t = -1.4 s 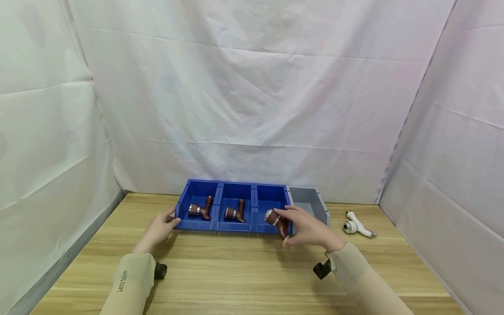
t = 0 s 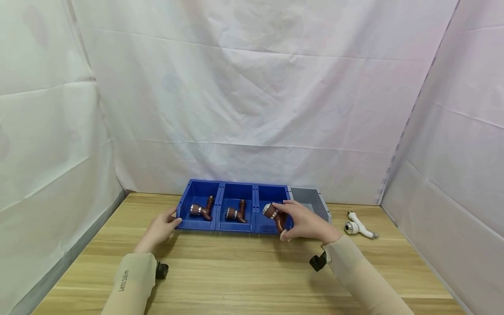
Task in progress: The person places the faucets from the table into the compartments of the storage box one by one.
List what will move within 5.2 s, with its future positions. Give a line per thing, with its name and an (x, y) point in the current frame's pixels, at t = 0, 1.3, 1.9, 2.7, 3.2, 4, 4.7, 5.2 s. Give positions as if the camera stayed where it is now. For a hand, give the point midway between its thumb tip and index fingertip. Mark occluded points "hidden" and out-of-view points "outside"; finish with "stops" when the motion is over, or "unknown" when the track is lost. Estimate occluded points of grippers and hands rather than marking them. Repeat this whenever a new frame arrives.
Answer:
brown faucet with chrome trim: (277, 216) (277, 212) (276, 209) (274, 207) stops
right hand: (276, 222) (276, 217) (275, 213) (272, 211) stops

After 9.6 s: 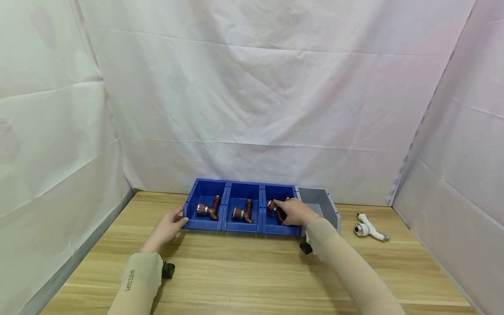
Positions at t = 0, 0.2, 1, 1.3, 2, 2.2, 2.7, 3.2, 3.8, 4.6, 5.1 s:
right hand: (277, 214) (277, 215) (277, 215) (277, 215) (278, 215) (278, 215) (278, 216) (277, 215) (288, 204) (318, 196) (337, 198)

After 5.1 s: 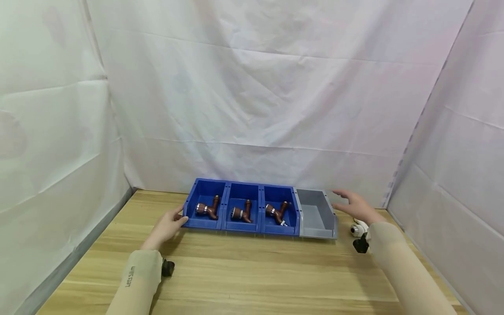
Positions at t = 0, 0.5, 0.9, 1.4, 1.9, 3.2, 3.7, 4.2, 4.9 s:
right hand: (334, 199) (348, 207) (354, 213) (357, 222) (357, 226) (358, 229) (356, 231) (358, 229) (361, 227)

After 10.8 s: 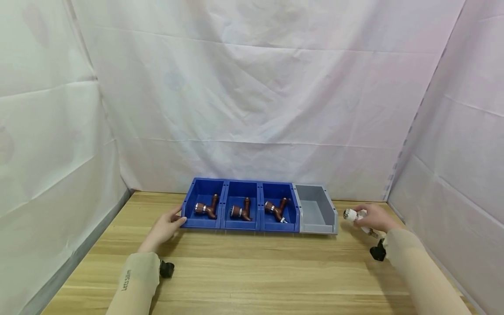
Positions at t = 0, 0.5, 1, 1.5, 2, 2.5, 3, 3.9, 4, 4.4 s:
white plastic faucet: (361, 219) (362, 218) (361, 217) (359, 216) (357, 213) (353, 208) (348, 205) (348, 204) stops
right hand: (356, 221) (357, 219) (355, 218) (353, 216) (352, 214) (347, 208) (342, 205) (342, 202) stops

